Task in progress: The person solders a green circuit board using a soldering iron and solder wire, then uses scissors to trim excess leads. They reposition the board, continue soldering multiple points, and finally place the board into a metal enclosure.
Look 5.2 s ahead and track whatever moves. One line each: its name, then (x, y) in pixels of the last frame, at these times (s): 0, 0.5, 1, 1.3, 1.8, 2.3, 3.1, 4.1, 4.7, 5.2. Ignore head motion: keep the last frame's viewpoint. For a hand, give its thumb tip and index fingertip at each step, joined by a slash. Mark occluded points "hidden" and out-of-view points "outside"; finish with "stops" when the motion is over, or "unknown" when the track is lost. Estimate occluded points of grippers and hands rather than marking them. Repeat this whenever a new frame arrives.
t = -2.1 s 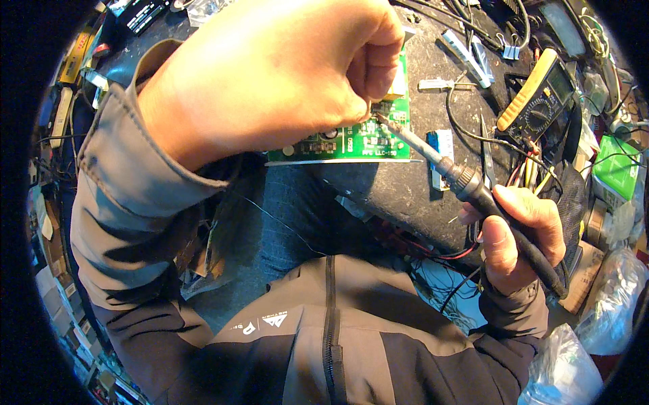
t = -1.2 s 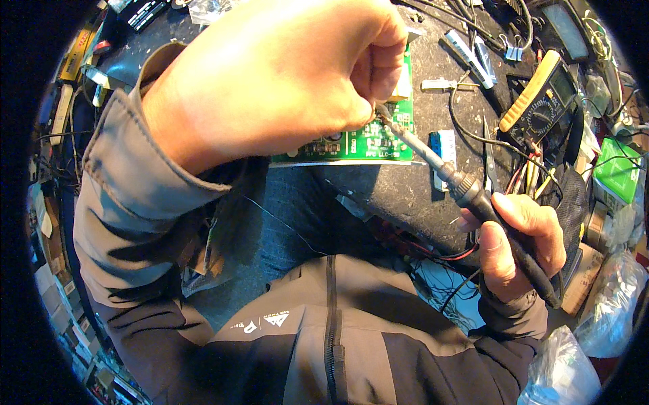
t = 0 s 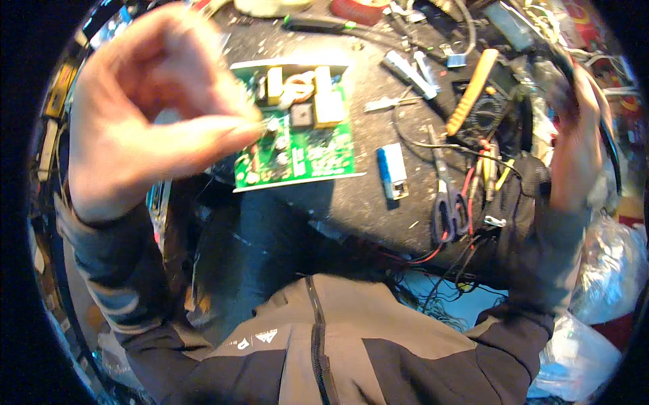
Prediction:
black-handled soldering iron: (554, 59) outside outside outside outside hidden hidden hidden hidden hidden
small component with wire leads: (240, 181) (196, 212) (218, 187) (212, 186) (209, 209) (227, 213) (314, 325) (328, 333) (335, 335) (334, 341)
left hand: (244, 127)/(206, 79) (186, 214)/(160, 191) (197, 198)/(190, 183) (189, 200)/(190, 187) (190, 217)/(184, 206) (209, 225)/(200, 213) (316, 340)/(290, 315) (322, 340)/(311, 334) (329, 337)/(320, 334) (326, 339)/(320, 341)
right hand: (584, 90)/(574, 68) outside outside outside outside outside (338, 322)/(317, 329) (367, 330)/(346, 328) (351, 332)/(344, 336) (348, 336)/(345, 341)

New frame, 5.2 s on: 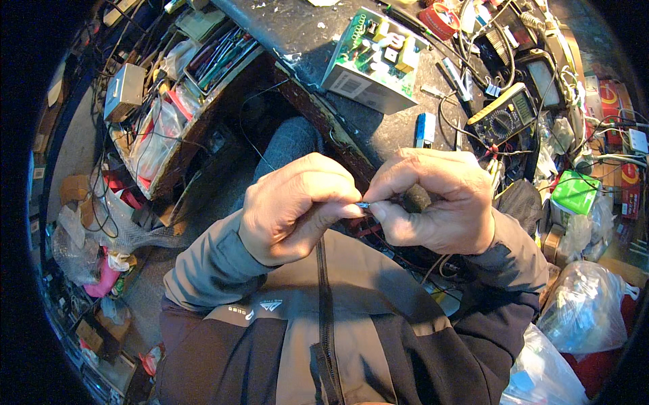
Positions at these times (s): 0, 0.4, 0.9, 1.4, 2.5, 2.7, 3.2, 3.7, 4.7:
small component with wire leads: (363, 205) (361, 193) (365, 161) (362, 163) (357, 156) (362, 167) (403, 129) (398, 71) (397, 74)
left hand: (351, 209)/(354, 195) (352, 200)/(352, 185) (355, 171)/(348, 170) (350, 173)/(352, 170) (344, 159)/(339, 165) (352, 167)/(346, 172) (381, 132)/(397, 121) (387, 70)/(390, 62) (387, 72)/(386, 64)
right hand: (377, 206)/(377, 201) (372, 199)/(374, 191) (375, 176)/(365, 154) (373, 166)/(362, 163) (367, 160)/(362, 157) (371, 168)/(362, 167) (410, 132)/(394, 132) (518, 46)/(518, 40) (595, 129)/(579, 100)

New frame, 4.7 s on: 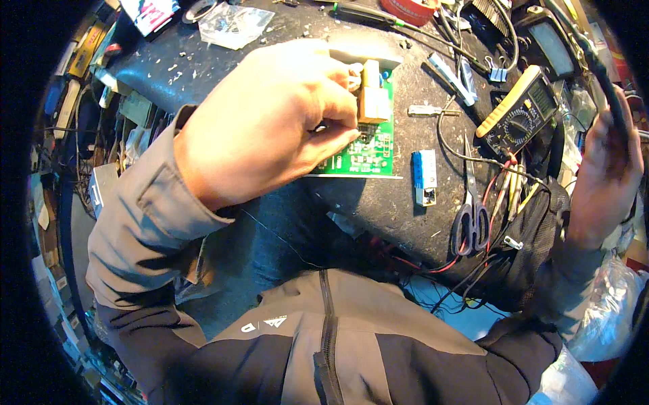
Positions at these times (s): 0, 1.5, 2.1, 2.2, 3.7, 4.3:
black-handled soldering iron: (593, 61) (494, 241) (476, 228) (476, 228) (497, 203) (472, 185)
left hand: (348, 132)/(341, 126) (336, 133)/(346, 122) (347, 140)/(350, 131) (350, 140)/(351, 132) (348, 146)/(361, 133) (347, 147)/(366, 126)
right hand: (635, 139)/(614, 94) (517, 263)/(520, 244) (497, 253)/(497, 235) (498, 251)/(496, 234) (545, 252)/(529, 207) (520, 228)/(509, 190)

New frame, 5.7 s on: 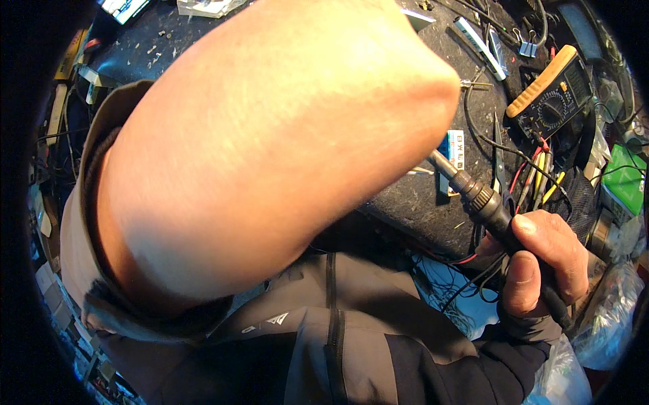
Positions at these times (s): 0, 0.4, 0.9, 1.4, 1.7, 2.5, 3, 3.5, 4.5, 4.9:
black-handled soldering iron: (484, 202) (479, 202) (478, 199) (495, 196) (492, 197) (482, 196) (482, 199) (497, 195) (558, 177) (590, 179)
left hand: (370, 111)/(371, 100) (363, 108)/(365, 92) (362, 115)/(362, 90) unknown
right hand: (504, 259)/(519, 221) (497, 258)/(516, 222) (500, 260)/(515, 217) (516, 262)/(533, 214) (518, 260)/(530, 214) (505, 256)/(518, 210) (500, 260)/(515, 216) (522, 266)/(535, 219) (601, 248)/(590, 189) (623, 245)/(612, 189)

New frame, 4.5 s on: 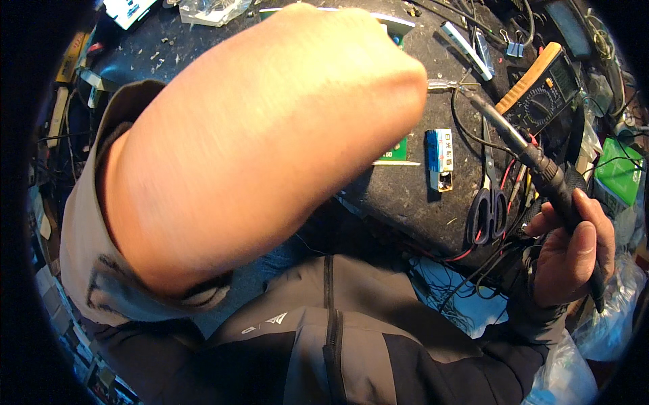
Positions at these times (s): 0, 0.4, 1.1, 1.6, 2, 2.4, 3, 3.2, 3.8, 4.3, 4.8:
black-handled soldering iron: (545, 172) (578, 173) hidden hidden hidden hidden hidden hidden hidden hidden hidden
green circuit board in metal frame: (396, 150) (396, 150) (329, 90) (327, 83) (347, 87) (347, 87) (347, 87) (347, 87) (333, 88) (300, 142) (298, 155)
left hand: (356, 108)/(353, 96) (338, 81)/(346, 1) (291, 204)/(246, 26) (281, 163)/(269, 50) (326, 112)/(356, 86) (329, 120)/(352, 98) (344, 112)/(357, 93) (337, 106)/(356, 91) (282, 128)/(239, 56) (301, 199)/(232, 117) (318, 195)/(235, 129)
right hand: (590, 236)/(577, 182) (613, 233)/(601, 182) unknown

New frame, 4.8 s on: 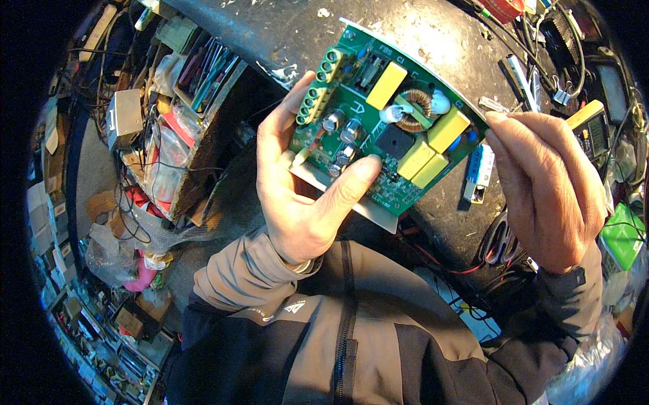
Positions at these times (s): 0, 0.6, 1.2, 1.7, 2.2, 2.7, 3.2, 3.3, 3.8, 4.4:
green circuit board in metal frame: (383, 124) (388, 121) (406, 91) (418, 102) (425, 125) (424, 121) (423, 122) (423, 121) (407, 105) (410, 103)
left hand: (376, 170)/(306, 82) (386, 169)/(319, 82) (385, 149)/(396, 107) (405, 116)/(420, 97) (416, 122)/(446, 111) (425, 119)/(447, 111) (425, 115)/(449, 110) (425, 114)/(449, 108) outside unknown
right hand: (499, 147)/(501, 121) (504, 130)/(505, 110) (493, 64)/(493, 62) (494, 67)/(488, 61) (493, 67)/(495, 67) (489, 65)/(489, 66) (488, 63)/(487, 65) (489, 62)/(488, 64) (493, 72)/(493, 72) (494, 74)/(492, 73)

